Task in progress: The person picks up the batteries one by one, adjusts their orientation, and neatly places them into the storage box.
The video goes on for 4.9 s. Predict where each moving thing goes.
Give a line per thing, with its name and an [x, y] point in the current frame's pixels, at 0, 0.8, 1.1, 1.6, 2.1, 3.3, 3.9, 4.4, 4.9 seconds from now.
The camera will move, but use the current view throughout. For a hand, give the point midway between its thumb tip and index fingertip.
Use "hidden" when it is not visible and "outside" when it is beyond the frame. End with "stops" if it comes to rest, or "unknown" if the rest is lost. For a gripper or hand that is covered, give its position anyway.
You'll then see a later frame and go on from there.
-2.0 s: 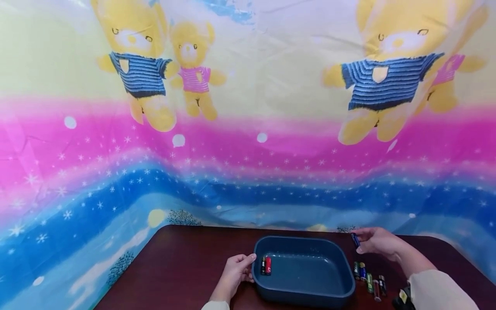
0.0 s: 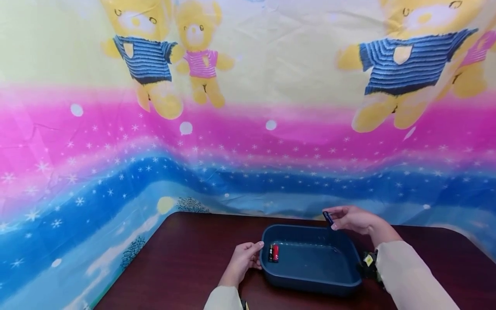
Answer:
blue battery: [329, 219] [312, 229] [306, 236] [294, 248] [287, 252] [280, 253] stops
right hand: [330, 219] [314, 230] [308, 237] [297, 249] [289, 254] [283, 251] [285, 246] [297, 232] [334, 221]

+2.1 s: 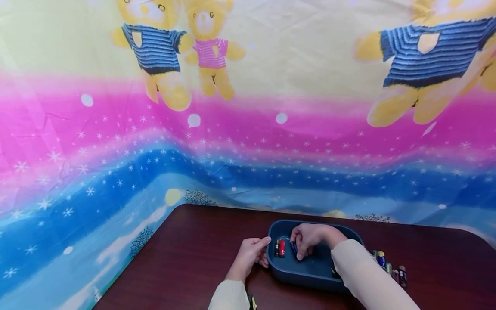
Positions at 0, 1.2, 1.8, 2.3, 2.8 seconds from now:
right hand: [297, 251] [290, 247] [292, 243] [306, 229] [345, 219]

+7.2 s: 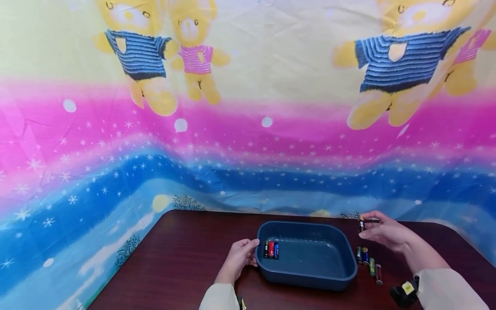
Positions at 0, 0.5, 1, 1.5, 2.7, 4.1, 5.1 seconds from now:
black battery: hidden [349, 221] [346, 215] [335, 210] [298, 235] [281, 248] [280, 248]

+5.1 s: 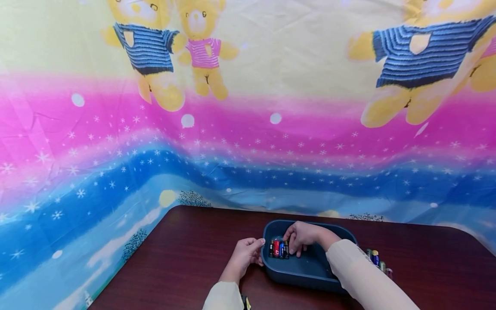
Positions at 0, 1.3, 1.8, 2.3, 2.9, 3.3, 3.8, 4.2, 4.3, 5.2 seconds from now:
pink battery: hidden [390, 279] [390, 279] [390, 278] [390, 278] [388, 259] [388, 239] [386, 238] [385, 235] [368, 220]
right hand: [289, 246] [388, 249] [396, 271] [397, 278] [397, 279] [393, 261] [392, 239] [393, 240] [391, 237] [373, 221]

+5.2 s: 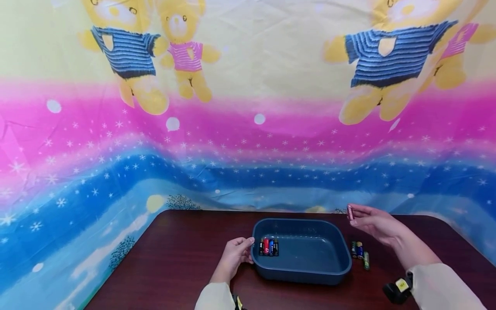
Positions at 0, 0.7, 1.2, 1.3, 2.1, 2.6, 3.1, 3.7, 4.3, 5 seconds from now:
pink battery: [350, 213] [330, 206] [309, 206] [306, 207] [297, 212] [292, 225] [288, 233] [287, 243] [284, 244] [282, 245]
right hand: [355, 214] [332, 208] [312, 207] [309, 209] [300, 213] [295, 225] [292, 236] [289, 245] [286, 244] [285, 243]

